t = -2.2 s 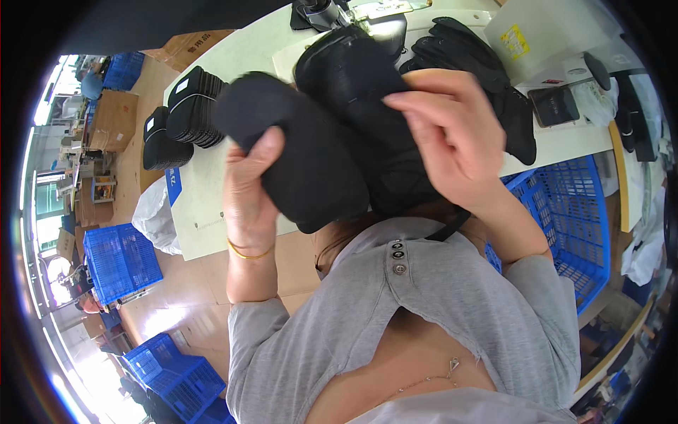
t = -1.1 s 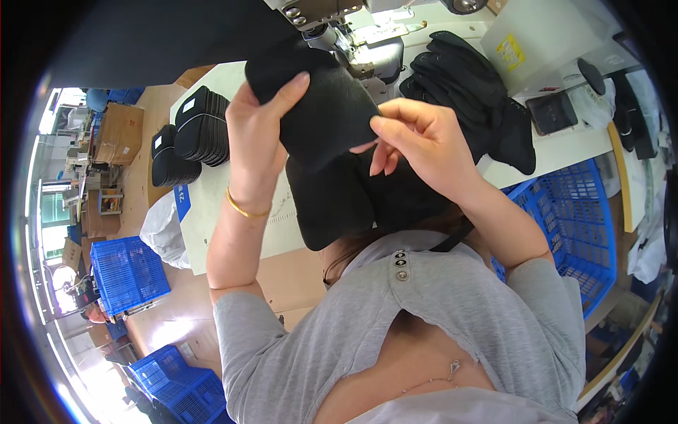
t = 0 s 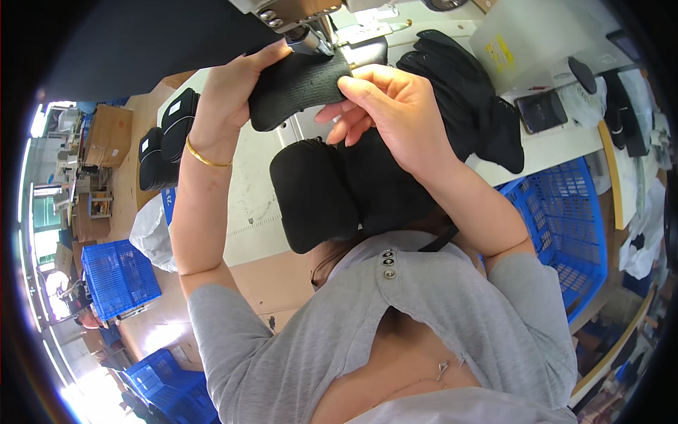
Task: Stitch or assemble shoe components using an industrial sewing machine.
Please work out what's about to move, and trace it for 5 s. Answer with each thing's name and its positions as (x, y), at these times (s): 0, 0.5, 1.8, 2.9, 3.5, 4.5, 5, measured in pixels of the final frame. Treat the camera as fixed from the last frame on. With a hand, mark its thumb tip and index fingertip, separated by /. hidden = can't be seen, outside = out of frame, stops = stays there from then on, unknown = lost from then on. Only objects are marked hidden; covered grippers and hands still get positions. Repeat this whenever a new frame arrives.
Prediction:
black foam shoe tongue pad: (300, 85) (306, 69) (282, 53) (328, 78) (319, 78) (302, 66) (296, 63)
left hand: (284, 43)/(289, 47) (316, 108)/(334, 85) (309, 93)/(324, 63) (311, 85)/(319, 76) (324, 119)/(337, 92) (331, 101)/(342, 73) (320, 98)/(335, 78)
right hand: (346, 80)/(336, 101) (339, 111)/(326, 106) (316, 106)/(296, 78) (316, 115)/(323, 131) (346, 110)/(336, 128) (350, 89)/(331, 96) (341, 96)/(324, 110)

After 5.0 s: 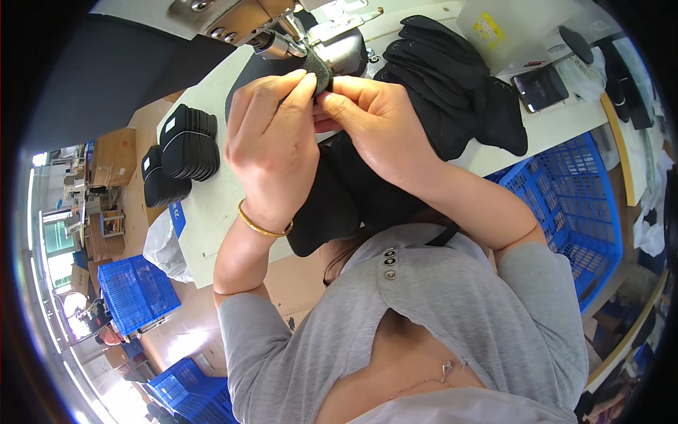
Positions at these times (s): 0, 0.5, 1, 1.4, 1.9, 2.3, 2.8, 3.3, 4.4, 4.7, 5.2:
black foam shoe tongue pad: (270, 69) (250, 66) (243, 62) (251, 58) (253, 54) (274, 58) (273, 90) (278, 92) (278, 66) hidden hidden
black fabric shoe tongue piece: hidden hidden hidden hidden hidden hidden hidden hidden (386, 155) (385, 156) (396, 108)
left hand: (300, 100)/(310, 78) (295, 105)/(307, 75) (276, 96)/(290, 67) (290, 93)/(299, 65) (297, 90)/(297, 82) (287, 89)/(293, 68) (277, 136)/(287, 98) (319, 134)/(319, 101) (248, 34)/(252, 27) (299, 151)/(250, 122) (324, 184)/(274, 162)
right hand: (321, 95)/(306, 112) (313, 101)/(288, 100) (288, 96)/(267, 93) (294, 93)/(274, 90) (309, 99)/(283, 100) (318, 92)/(292, 89) (306, 111)/(308, 129) (324, 108)/(321, 121) (372, 141)/(397, 109) (387, 130)/(388, 100) (425, 98)/(425, 76)

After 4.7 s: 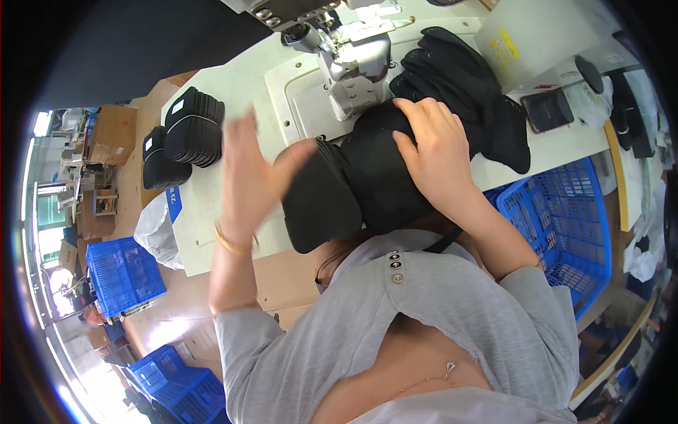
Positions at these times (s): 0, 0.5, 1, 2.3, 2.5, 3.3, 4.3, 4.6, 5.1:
black foam shoe tongue pad: (320, 197) (315, 181) (255, 181) (294, 92) (294, 87) (306, 75) (294, 59) (279, 51) (269, 49)
black fabric shoe tongue piece: (392, 159) (410, 113) (409, 80) hidden hidden hidden hidden hidden hidden
left hand: (306, 146)/(259, 112) (328, 181)/(280, 155) (257, 151)/(234, 121) (282, 43)/(276, 36) (284, 41)/(279, 37) (295, 107)/(299, 75) (298, 100)/(316, 78) (300, 96)/(316, 64) (313, 87)/(318, 61)
right hand: (396, 133)/(401, 105) (440, 107)/(444, 85) (449, 98)/(451, 86) (353, 83)/(342, 98) (351, 79)/(340, 97) (343, 90)/(329, 91) (320, 124)/(297, 87) (315, 113)/(296, 75) (325, 115)/(300, 77)

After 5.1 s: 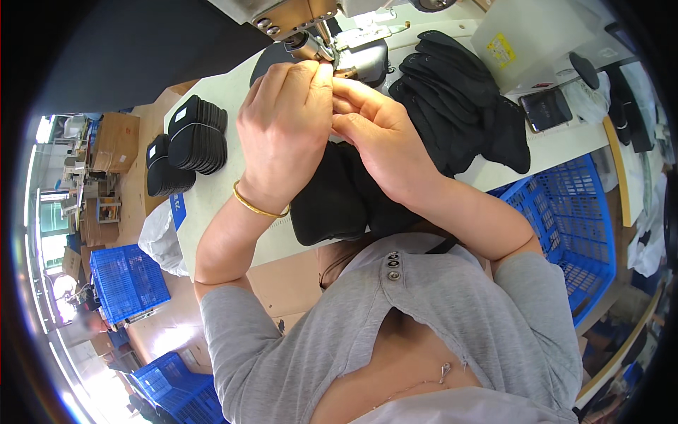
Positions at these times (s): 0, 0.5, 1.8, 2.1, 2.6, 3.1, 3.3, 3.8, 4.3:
black foam shoe tongue pad: (278, 57) (328, 77) (327, 79) (325, 84) (310, 79) (306, 72) (295, 74) (295, 76) (291, 64)
left hand: (318, 94)/(322, 69) (316, 89)/(319, 80) (333, 109)/(338, 86) (330, 128)/(343, 98) (336, 118)/(345, 89) (320, 101)/(337, 71) (327, 109)/(341, 87) (335, 110)/(345, 86) unknown
right hand: (330, 120)/(306, 84) (332, 116)/(314, 105) (354, 106)/(356, 127) (364, 113)/(347, 126) (366, 103)/(357, 121) (351, 88)/(338, 104) (356, 100)/(340, 113) (359, 97)/(343, 113) (349, 92)/(328, 106)

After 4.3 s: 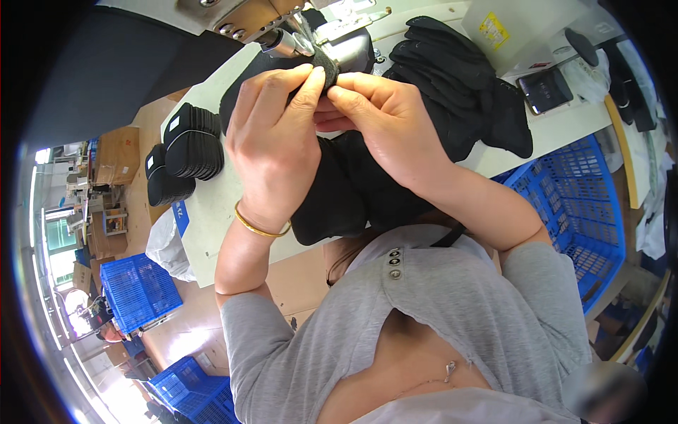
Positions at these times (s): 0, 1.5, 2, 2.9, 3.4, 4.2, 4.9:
black foam shoe tongue pad: (270, 64) (264, 55) (288, 76) (287, 89) (280, 74) (270, 152) (319, 201)
right hand: (334, 86)/(313, 103) (326, 86)/(300, 88) (320, 100)/(303, 96) (335, 97)/(317, 98) (327, 92)/(309, 87) (348, 124)/(340, 113) (348, 146)/(339, 145)

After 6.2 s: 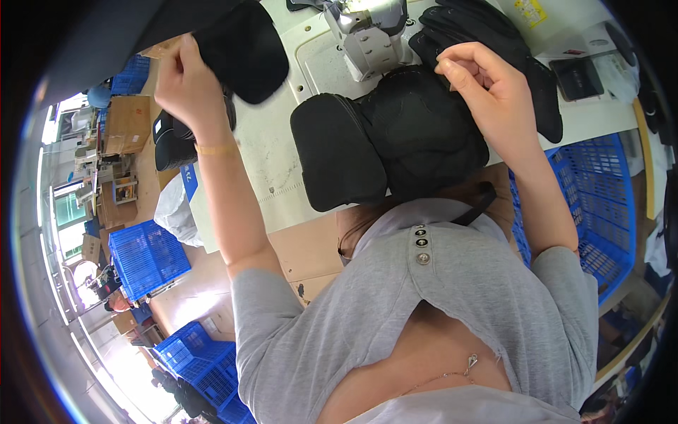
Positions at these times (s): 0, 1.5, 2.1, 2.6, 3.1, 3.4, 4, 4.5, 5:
black foam shoe tongue pad: (335, 152) (300, 129) (294, 99) (300, 50) (300, 45) (294, 50) (304, 20) (296, 13) (272, 8)
black fabric shoe tongue piece: (426, 127) (361, 92) hidden hidden hidden hidden hidden hidden hidden
left hand: (185, 37)/(193, 41) (269, 107)/(259, 85) (276, 80)/(259, 58) (278, 6)/(279, 0) (282, 2)/(281, 2) (272, 9)/(269, 8) (316, 60)/(335, 33) (303, 58)/(325, 30) (303, 52)/(320, 14)
right hand: (444, 65)/(437, 60) (391, 128)/(389, 121) (389, 107)/(384, 94) (367, 36)/(356, 64) (360, 36)/(354, 66) (350, 38)/(347, 70) (346, 97)/(327, 58) (324, 98)/(299, 52) (320, 79)/(299, 34)

